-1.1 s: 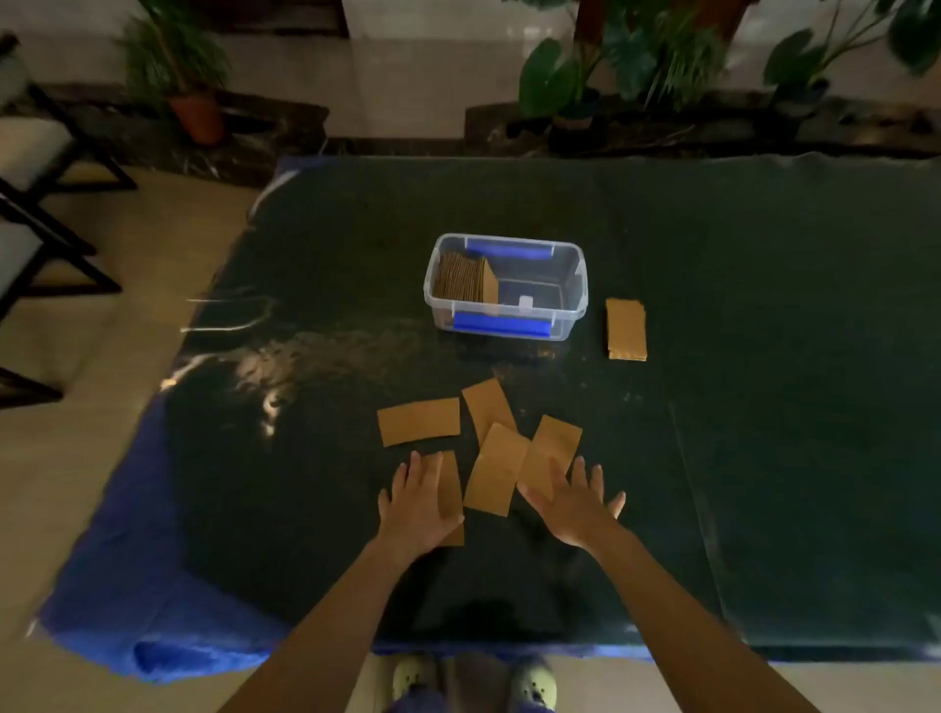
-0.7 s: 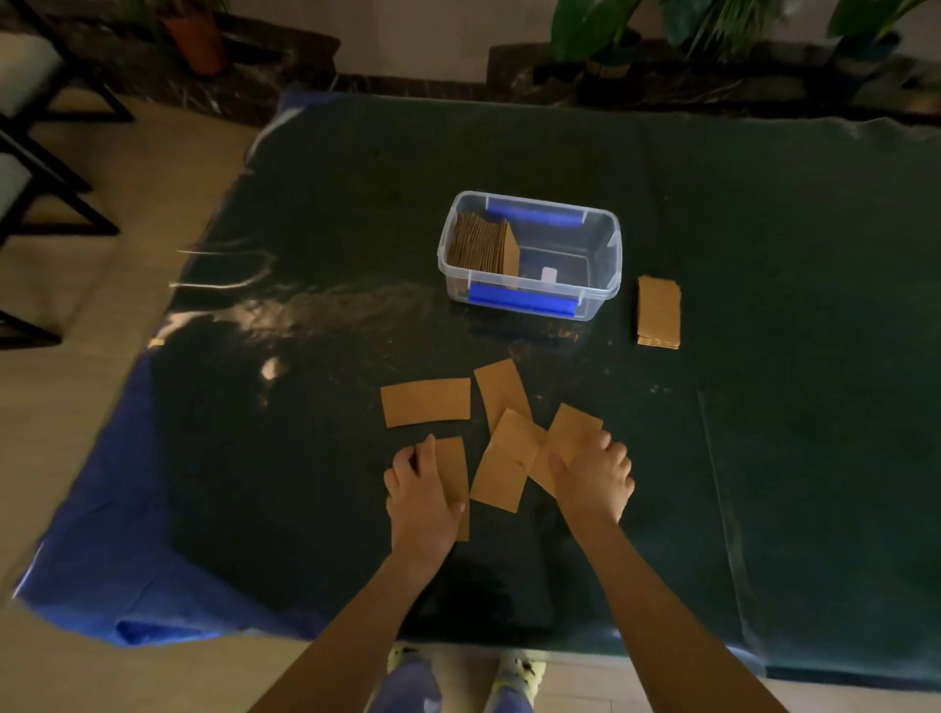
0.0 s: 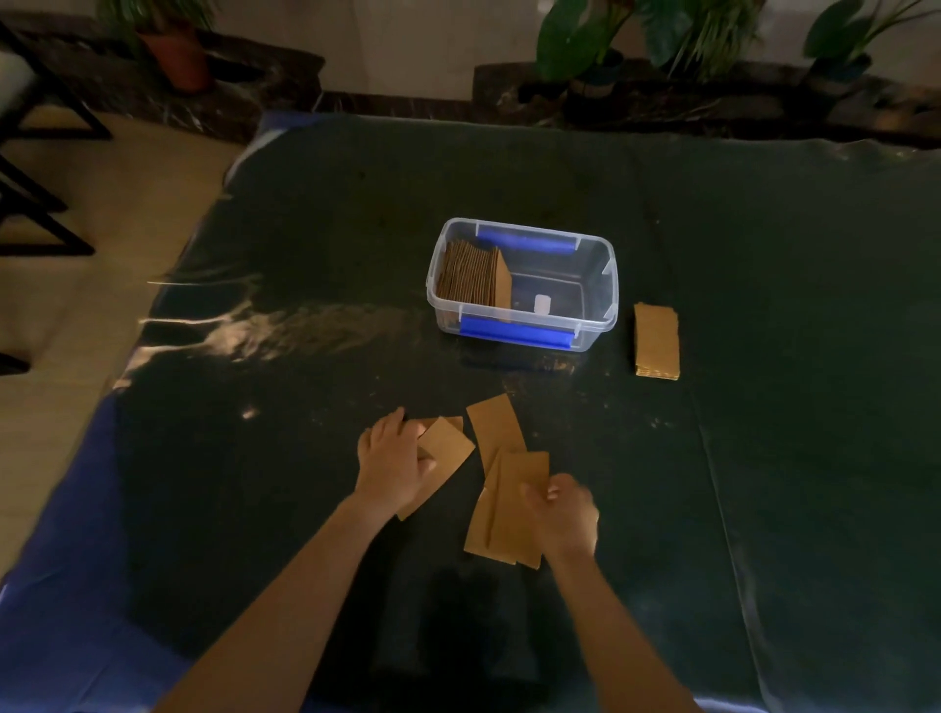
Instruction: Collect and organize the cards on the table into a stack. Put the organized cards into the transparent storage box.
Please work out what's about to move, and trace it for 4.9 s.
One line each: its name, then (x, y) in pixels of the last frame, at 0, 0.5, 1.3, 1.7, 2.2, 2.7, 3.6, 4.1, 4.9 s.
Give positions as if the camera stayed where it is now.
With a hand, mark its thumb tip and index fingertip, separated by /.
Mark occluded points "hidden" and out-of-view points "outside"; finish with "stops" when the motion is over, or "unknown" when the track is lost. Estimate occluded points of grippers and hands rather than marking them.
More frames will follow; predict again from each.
brown cardboard card: (435, 465) (454, 448) (494, 433) hidden hidden hidden hidden hidden hidden
brown cardboard card: (485, 513) (484, 463) hidden hidden hidden hidden hidden hidden hidden
brown cardboard card: (519, 507) (504, 457) (543, 422) (657, 364) (664, 328) hidden hidden hidden hidden
stack of cardboard cards: (657, 341) (657, 341) (657, 341) (657, 341) (655, 316) (688, 351) (546, 408) (544, 403) (575, 258)
left hand: (430, 458)/(421, 425) (451, 428)/(434, 418) (506, 425)/(496, 419) (661, 380)/(646, 347) (660, 335)/(631, 324) (681, 361)/(674, 319) (537, 435)/(510, 374) (518, 425)/(516, 377) (575, 277)/(568, 234)
right hand: (528, 485)/(546, 490) (510, 432)/(520, 423) (542, 426)/(548, 431) (665, 390)/(677, 369) (659, 359)/(685, 330) (705, 349)/(699, 337) (580, 390)/(577, 367) (576, 419)/(574, 377) (596, 256)/(578, 246)

